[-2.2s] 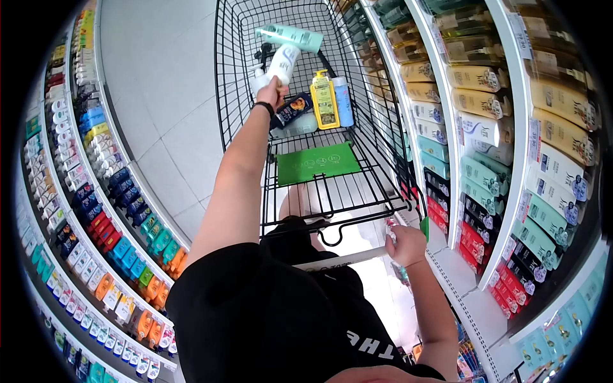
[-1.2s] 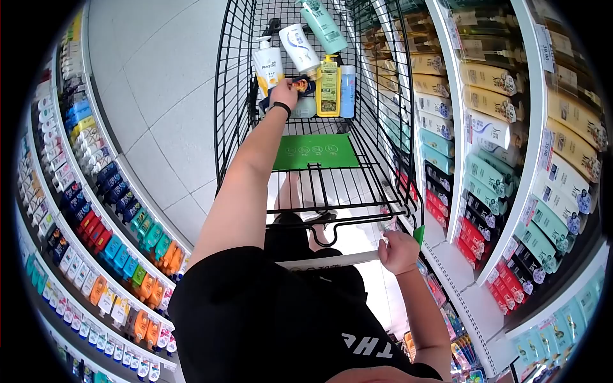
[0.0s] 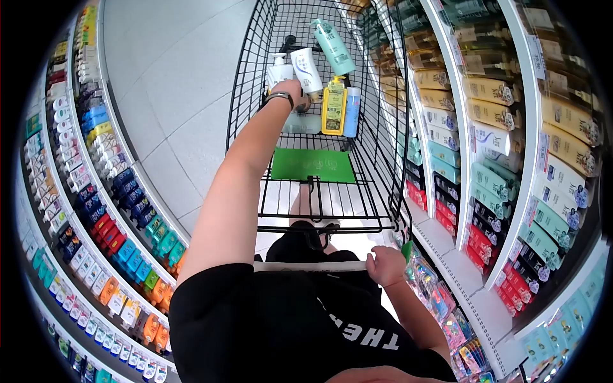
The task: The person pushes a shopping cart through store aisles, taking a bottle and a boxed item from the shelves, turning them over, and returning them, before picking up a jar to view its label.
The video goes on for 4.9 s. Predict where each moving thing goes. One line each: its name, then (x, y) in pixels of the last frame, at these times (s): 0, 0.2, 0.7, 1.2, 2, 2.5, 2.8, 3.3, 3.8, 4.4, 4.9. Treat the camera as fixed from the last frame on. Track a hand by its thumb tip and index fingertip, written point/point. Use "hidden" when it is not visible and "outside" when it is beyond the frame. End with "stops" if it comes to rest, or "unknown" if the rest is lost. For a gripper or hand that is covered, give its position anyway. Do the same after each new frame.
black wire shopping cart with green trim: (314, 136) (308, 139) (311, 141) (319, 140) (338, 135) (369, 148) (383, 155) (379, 135) (338, 82) (239, 5) outside
white bottle with blue swoosh: (306, 70) (306, 70) (306, 70) (306, 70) (433, 207) (462, 243) (470, 240) (482, 234) (492, 135) hidden hidden
dark blue bottle with orange graphic: (300, 101) (289, 101) (286, 49) (297, 36) (379, 79) (493, 239) (502, 255) (510, 234) (448, 8) hidden hidden
mint green pump bottle: (334, 48) (334, 48) (334, 48) (334, 48) (377, 67) (401, 84) (410, 91) (400, 74) (342, 4) outside outside
left hand: (305, 103)/(296, 93) (287, 84)/(275, 88) (274, 55)/(274, 67) (294, 66)/(292, 64) (298, 211)/(292, 196) (306, 235)/(298, 209) (320, 246)/(308, 228) (330, 247)/(314, 234) (323, 221)/(303, 207) (188, 148)/(177, 136) (233, 53)/(215, 57)
right hand: (369, 254)/(374, 253) (362, 260)/(367, 259) (362, 261)/(369, 264) (362, 265)/(370, 266) (392, 244)/(399, 246) (420, 218)/(426, 211) (426, 211)/(428, 189) (431, 199)/(431, 173) (429, 159)/(428, 138) (326, 102)/(331, 83) outside

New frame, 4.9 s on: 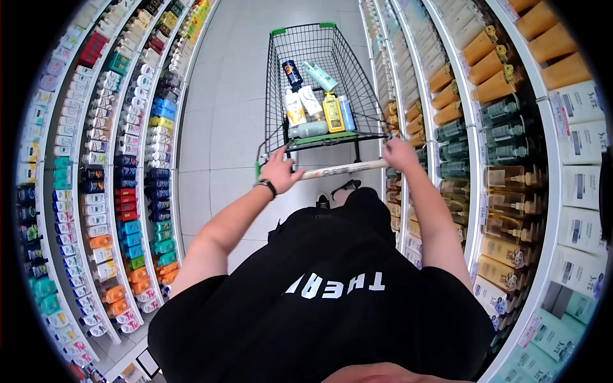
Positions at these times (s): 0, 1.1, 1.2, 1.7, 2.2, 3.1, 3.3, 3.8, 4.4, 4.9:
black wire shopping cart with green trim: (316, 110) (329, 45) (330, 41) (331, 22) (322, 5) outside outside outside outside outside
white bottle with blue swoosh: (310, 101) (321, 49) (321, 45) (323, 27) (317, 10) outside outside outside outside outside
dark blue bottle with orange graphic: (292, 74) (314, 18) (315, 15) (316, 1) outside outside outside outside outside outside
mint green pump bottle: (321, 77) (333, 31) (333, 28) (333, 15) outside outside outside outside outside outside
left hand: (302, 172)/(291, 164) (292, 97)/(283, 89) (291, 91)/(282, 82) unknown
right hand: (384, 149)/(390, 149) (367, 85)/(371, 90) (366, 80)/(370, 81) (363, 54)/(367, 51) (356, 33)/(357, 31) (357, 16)/(358, 14) (358, 13)/(358, 11) (349, 9)/(352, 11) outside outside

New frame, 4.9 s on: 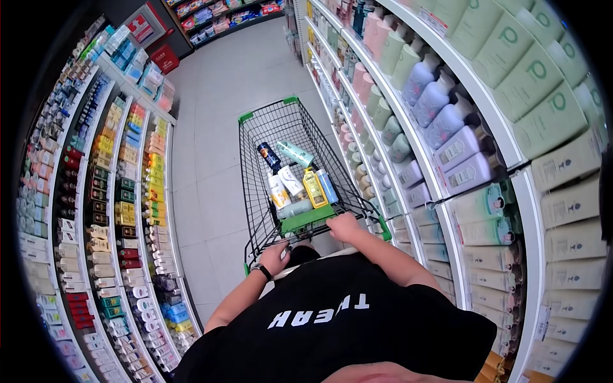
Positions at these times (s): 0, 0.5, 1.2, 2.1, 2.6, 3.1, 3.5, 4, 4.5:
black wire shopping cart with green trim: (297, 184) (282, 159) (269, 137) (273, 126) (284, 130) (296, 133) (287, 129) stops
white bottle with blue swoosh: (290, 181) (281, 161) (274, 140) (276, 129) (281, 134) stops
dark blue bottle with orange graphic: (268, 156) (262, 138) (259, 117) (264, 108) (269, 112) stops
mint green pump bottle: (296, 154) (289, 137) (283, 118) (287, 110) (291, 113) stops
left hand: (289, 253)/(287, 243) (266, 218)/(265, 214) (254, 188)/(247, 186) (250, 168)/(243, 171) (254, 169)/(243, 172) (262, 174)/(252, 177) (284, 155)/(280, 154) (173, 80)/(173, 58) (146, 140)/(157, 98)
right hand: (333, 232)/(334, 228) (316, 208)/(319, 203) (298, 177)/(302, 172) (298, 160)/(301, 153) (313, 172)/(317, 175) (347, 182)/(347, 178) (442, 171)/(449, 169) (440, 114)/(455, 108) (436, 126)/(451, 121)

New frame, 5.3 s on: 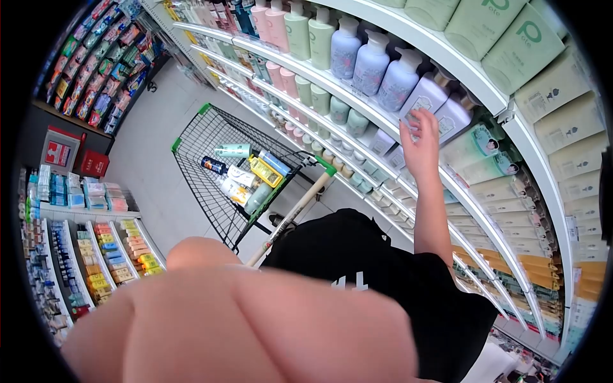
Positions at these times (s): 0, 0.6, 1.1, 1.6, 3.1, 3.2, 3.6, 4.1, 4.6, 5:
black wire shopping cart with green trim: (242, 177) (242, 177) (242, 177) (242, 177) (239, 177) (235, 174) (225, 167) (208, 156) stops
white bottle with blue swoosh: (241, 176) (241, 176) (241, 176) (241, 176) (229, 172) (224, 170) (205, 163) (180, 152) (175, 142) (170, 140)
dark blue bottle with orange graphic: (214, 165) (214, 165) (214, 165) (214, 165) (203, 160) (200, 159) (182, 153) (162, 142) (158, 134) (153, 131)
mint green pump bottle: (235, 150) (235, 150) (235, 150) (235, 150) (225, 148) (221, 146) (205, 140) (183, 131) (177, 124) (172, 121)
pale green Pote pump bottle: (322, 43) (322, 43) (322, 43) (322, 43) (320, 42) (324, 46) (332, 45) (315, 40) (266, 101) (240, 154)
left hand: outside (364, 345)/(334, 223) (442, 224)/(453, 194) (185, 87)/(171, 80) (243, 229)/(237, 231) (239, 227)/(233, 230) (227, 219)/(221, 222) (207, 199)/(203, 204) (204, 193)/(200, 197) (207, 196)/(204, 199)
right hand: (403, 125)/(411, 110) (398, 138)/(404, 125) (396, 138)/(403, 127) (397, 135)/(401, 128) (308, 18)/(323, 4) (305, 21)/(319, 16) (317, 17)/(333, 11) (297, 22)/(309, 13) (244, 27)/(245, 24) (205, 94)/(187, 107)

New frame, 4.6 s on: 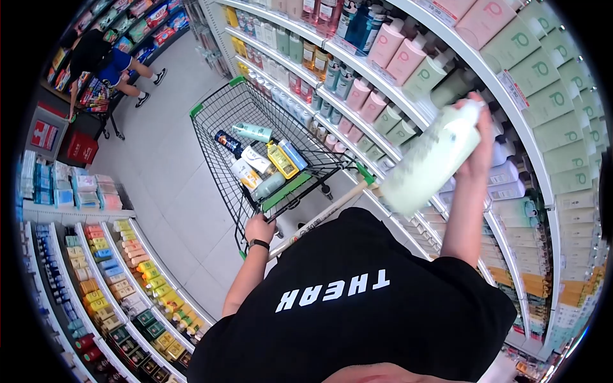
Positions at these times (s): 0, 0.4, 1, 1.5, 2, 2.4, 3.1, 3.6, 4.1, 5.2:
black wire shopping cart with green trim: (263, 163) (266, 165) (274, 154) (276, 151) (274, 150) (273, 149) (264, 152) (261, 156) (256, 160) (255, 162)
white bottle with blue swoosh: (256, 159) (257, 158) (284, 134) (314, 118) (324, 107) (324, 107) (266, 138) (256, 148) (251, 154) (252, 154)
dark blue bottle with orange graphic: (228, 143) (229, 140) (258, 117) (291, 101) (302, 91) (302, 91) (240, 123) (230, 134) stops
mint green pump bottle: (254, 132) (256, 128) (285, 105) (316, 93) (322, 85) (322, 85) (264, 113) (254, 124) stops
pale green Pote pump bottle: (429, 161) (376, 192) (401, 127) (418, 126) (412, 125) (407, 123) (358, 168) (346, 192) (332, 198) (322, 177)
left hand: (274, 219)/(266, 222) (278, 223)/(271, 224) (298, 202)/(286, 198) (300, 198)/(289, 193) (300, 199)/(288, 194) (298, 195)/(287, 190) (283, 196)/(277, 194) (270, 201)/(266, 202) (265, 207)/(261, 206) (264, 208)/(260, 208)
right hand: (480, 110)/(467, 95) (368, 129)/(337, 135) (386, 111)/(345, 143) (403, 109)/(368, 138) (402, 106)/(363, 135) (401, 104)/(359, 133) (371, 138)/(315, 167) (370, 159)/(308, 183) (348, 157)/(293, 188) (334, 177)/(313, 167)

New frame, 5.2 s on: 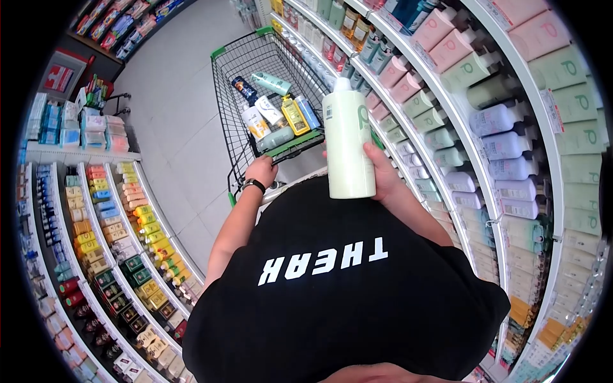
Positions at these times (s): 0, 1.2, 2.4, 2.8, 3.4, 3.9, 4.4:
black wire shopping cart with green trim: (273, 117) (283, 115) (285, 112) (285, 113) (283, 113) (289, 97) (289, 78)
white bottle with blue swoosh: (269, 111) (269, 111) (269, 111) (269, 111) (272, 110) (273, 103) (268, 91)
dark blue bottle with orange graphic: (245, 90) (245, 90) (245, 90) (245, 90) (249, 89) (249, 81) (242, 74)
mint green pump bottle: (274, 83) (274, 83) (274, 83) (274, 83) (276, 83) (276, 75) (267, 65)
pale green Pote pump bottle: (349, 142) (471, 96) (485, 96) stops
left hand: (274, 166)/(270, 165) (277, 166)/(273, 163) (277, 166)/(273, 165) (277, 166)/(273, 163) (278, 168)/(272, 167) (283, 159)/(278, 159) (289, 135)/(282, 136)
right hand: (361, 145)/(338, 131) (461, 100)/(502, 86) (488, 90)/(511, 89) (492, 83)/(504, 86) (446, 89)/(460, 79) (357, 125)/(358, 116) (355, 86)/(354, 80)

